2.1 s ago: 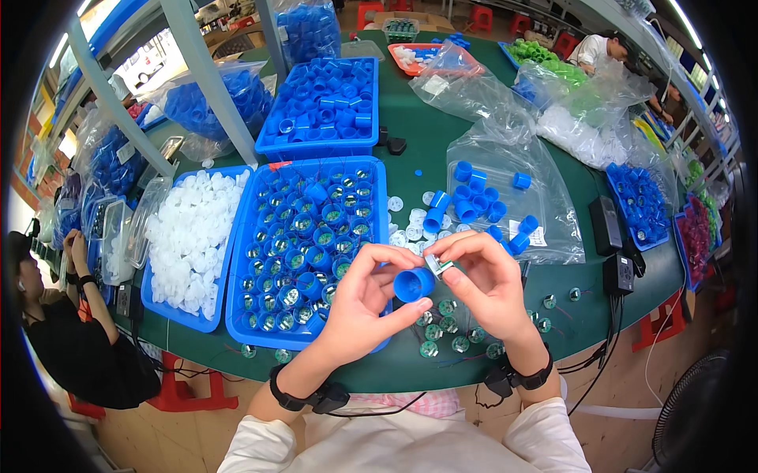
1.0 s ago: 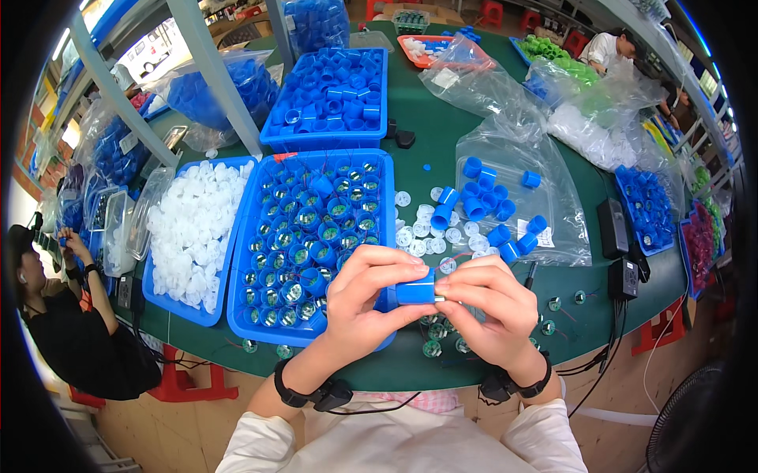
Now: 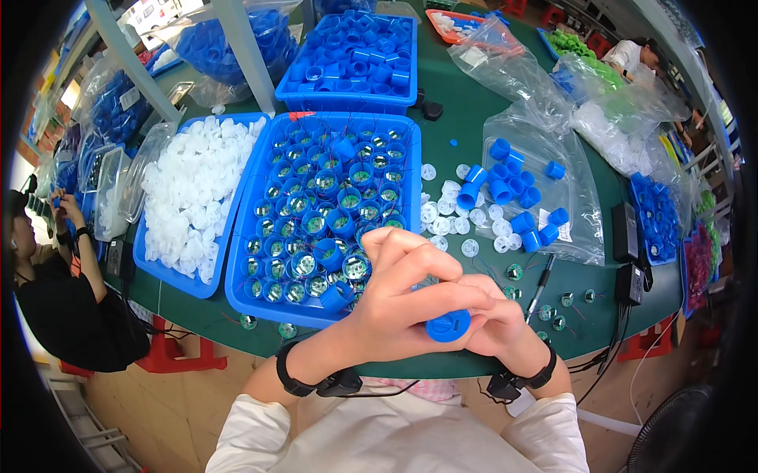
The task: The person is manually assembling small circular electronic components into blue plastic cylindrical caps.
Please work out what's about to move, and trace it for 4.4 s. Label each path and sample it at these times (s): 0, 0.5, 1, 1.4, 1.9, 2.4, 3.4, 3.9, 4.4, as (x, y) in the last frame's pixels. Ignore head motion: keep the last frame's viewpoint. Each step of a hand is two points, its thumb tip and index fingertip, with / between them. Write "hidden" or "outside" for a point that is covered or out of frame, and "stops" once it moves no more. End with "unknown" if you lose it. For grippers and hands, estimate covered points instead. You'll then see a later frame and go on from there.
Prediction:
blue plastic cap: (448, 323) (448, 325) (448, 337) (486, 219) (288, 182) stops
blue plastic cap: (532, 240) (532, 240) (532, 240) (534, 241) (537, 241) (540, 242) (504, 339) (488, 297) (485, 302)
round green circuit board with wires: (514, 272) (514, 272) (514, 272) (514, 272) (514, 272) (514, 272) (514, 268) (527, 293) (511, 300)
left hand: (461, 309)/(482, 298) (479, 323)/(479, 299) (479, 328)/(483, 309) (479, 300)/(465, 262) (487, 356)/(466, 352) (485, 303)/(489, 292) (476, 352)/(496, 305) (481, 313)/(488, 261) (481, 326)/(480, 274)
right hand: (481, 306)/(442, 302) (464, 327)/(434, 313) (463, 332)/(448, 333) (489, 230)/(493, 216) (492, 194)/(486, 182) (533, 249)/(544, 231) (515, 277)/(523, 273) (528, 305)/(540, 291) (513, 314)/(523, 299)

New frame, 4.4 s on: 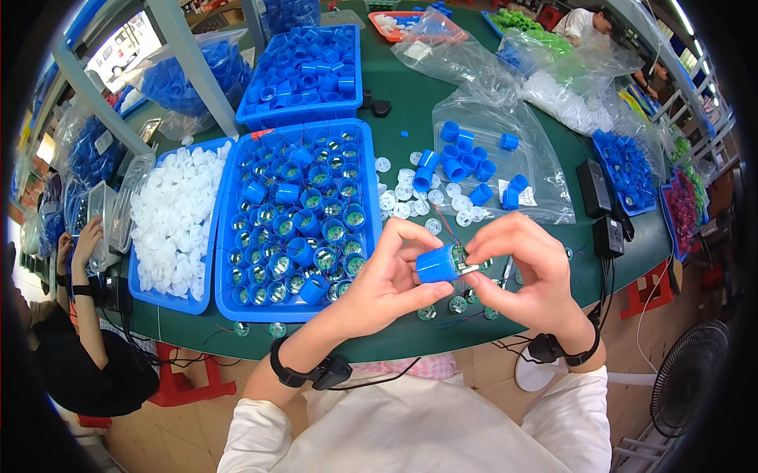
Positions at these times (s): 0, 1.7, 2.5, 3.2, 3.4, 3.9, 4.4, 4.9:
blue plastic cap: (437, 265) (424, 315) (428, 332) (423, 338) (424, 340) (431, 336) (295, 159) hidden
left hand: (445, 292)/(434, 243) (430, 322)/(456, 287) (448, 314)/(444, 300) (447, 321)/(439, 304) (462, 320)/(447, 301) (450, 326)/(443, 297) (467, 308)/(475, 300) (456, 286)/(466, 251)
right hand: (472, 275)/(475, 257) (453, 285)/(414, 284) (436, 302)/(416, 315) (429, 306)/(413, 327) (419, 318)/(396, 330) (445, 320)/(415, 325) (353, 168)/(344, 145) (487, 200)/(492, 183)

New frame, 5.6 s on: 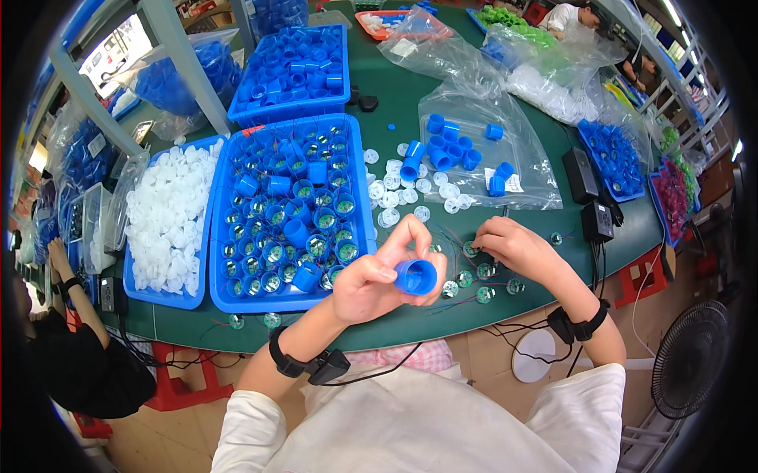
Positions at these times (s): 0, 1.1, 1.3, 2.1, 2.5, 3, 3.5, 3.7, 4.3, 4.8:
blue plastic cap: (415, 277) (441, 251) (440, 257) (434, 268) (436, 268) (439, 277) (440, 300) (440, 306) (435, 329) (434, 330)
left hand: (391, 273)/(418, 256) (444, 277)/(447, 233) (444, 284)/(440, 239) (448, 280)/(431, 251) (444, 272)/(429, 249) (441, 276)/(431, 250) (445, 302)/(439, 271) (453, 312)/(439, 274) (444, 323)/(438, 296) (441, 319)/(437, 296)
right hand: (489, 254)/(480, 247) (469, 261)/(460, 242) (469, 262)/(454, 248) (459, 265)/(436, 257) (455, 258)/(427, 251) (455, 276)/(420, 266) (456, 297)/(416, 290) (455, 298)/(423, 307) (433, 310)/(408, 315) (438, 308)/(415, 306)

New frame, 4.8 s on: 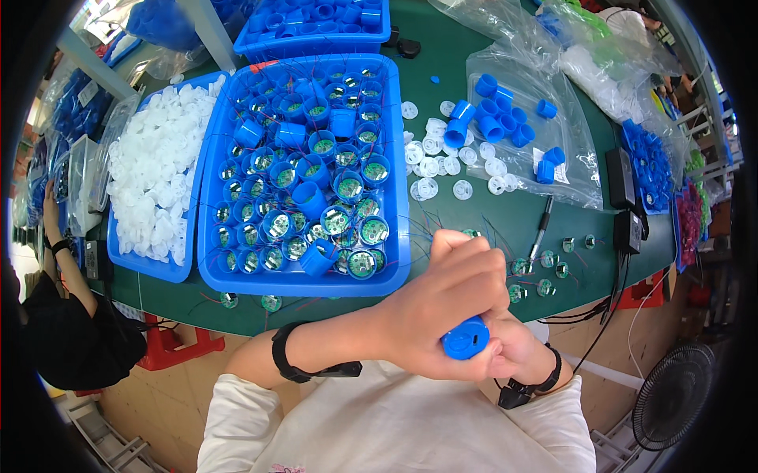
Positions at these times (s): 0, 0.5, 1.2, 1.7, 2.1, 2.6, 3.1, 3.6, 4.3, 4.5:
blue plastic cap: (465, 337) (465, 339) (469, 345) (478, 343) (475, 348) (486, 303) (371, 92) (376, 105) stops
blue plastic cap: (490, 129) (490, 129) (490, 129) (490, 129) (490, 129) (490, 129) (491, 128) (491, 128) (488, 239) (490, 239)
left hand: (485, 338)/(493, 317) (492, 350)/(489, 323) (499, 357)/(500, 321) (499, 362)/(493, 327) (501, 368)/(490, 332) (510, 334)/(507, 291) (508, 339)/(501, 330) (503, 313)/(498, 305) (488, 257)/(476, 205) (491, 260)/(486, 218)
right hand: (477, 317)/(451, 310) (461, 320)/(441, 317) (501, 320)/(453, 314) (490, 320)/(459, 327) (473, 333)/(459, 349) (511, 292)/(500, 286) (395, 92)/(395, 88) (495, 133)/(506, 128) (517, 248)/(505, 231) (538, 291)/(530, 274)

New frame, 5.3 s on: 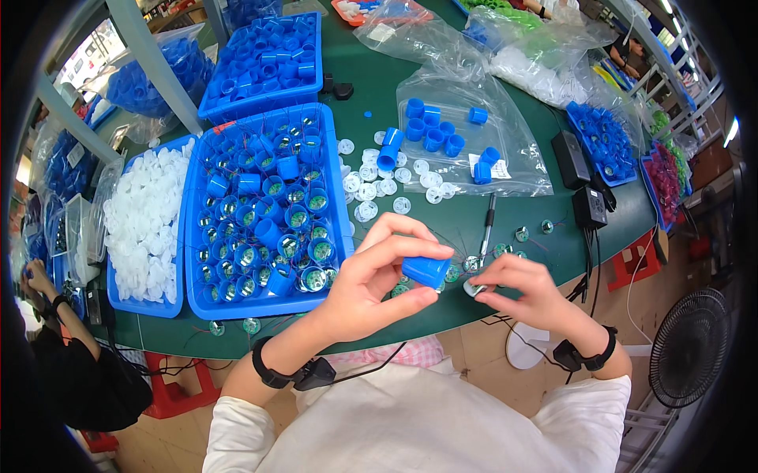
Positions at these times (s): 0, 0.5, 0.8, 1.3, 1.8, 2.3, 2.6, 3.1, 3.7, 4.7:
blue plastic cap: (425, 268) (441, 273) (438, 279) (437, 307) (435, 311) (439, 314) (415, 315) (416, 333) (413, 330) (249, 167)
round green circuit board with wires: (474, 287) (468, 269) hidden hidden hidden hidden hidden hidden hidden hidden
left hand: (430, 290)/(448, 248) (444, 297)/(444, 249) (443, 300)/(446, 259) (447, 322)/(439, 286) (445, 323)/(439, 289) (447, 332)/(448, 289) (449, 332)/(434, 295) (444, 342)/(431, 315) (441, 330)/(421, 305) (446, 296)/(442, 290)
right hand: (486, 296)/(476, 283) (472, 277)/(461, 257) (469, 275)/(448, 264) (452, 297)/(430, 289) (477, 299)/(434, 293) (479, 310)/(439, 317) (437, 321)/(405, 310) (424, 342)/(398, 318) (418, 334)/(392, 322) (390, 151)/(373, 139)

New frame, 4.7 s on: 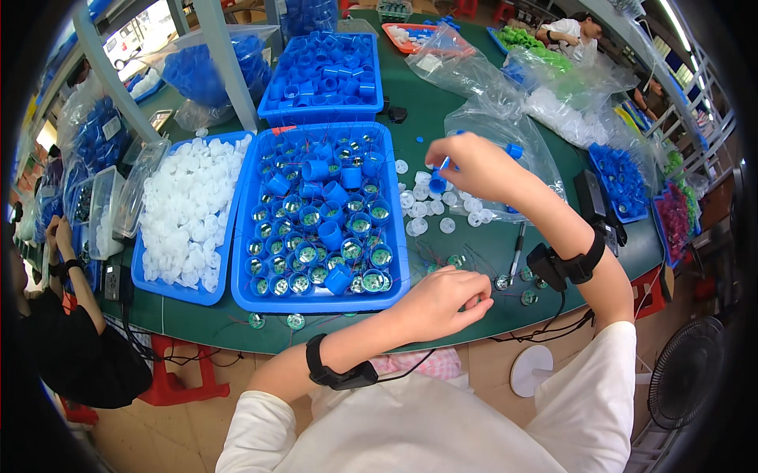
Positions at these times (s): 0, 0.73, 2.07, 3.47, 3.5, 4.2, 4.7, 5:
blue plastic cap: (438, 181) (466, 213) (478, 289) (472, 301) (473, 303) (454, 321) (461, 342) (453, 331)
round green circuit board with wires: hidden (475, 296) (508, 293) hidden hidden hidden hidden hidden
left hand: (484, 305)/(481, 299) (447, 233)/(456, 223) (475, 326)/(485, 265) (486, 304)/(479, 268) (486, 304)/(479, 268) (477, 306)/(466, 294) (481, 320)/(472, 306) (473, 313)/(462, 299)
right hand: (446, 173)/(432, 161) (483, 226)/(478, 202) (504, 308)/(514, 292) (500, 293)/(462, 283) (504, 292)/(463, 282) (456, 309)/(437, 303) (445, 331)/(421, 318) (451, 329)/(426, 316)

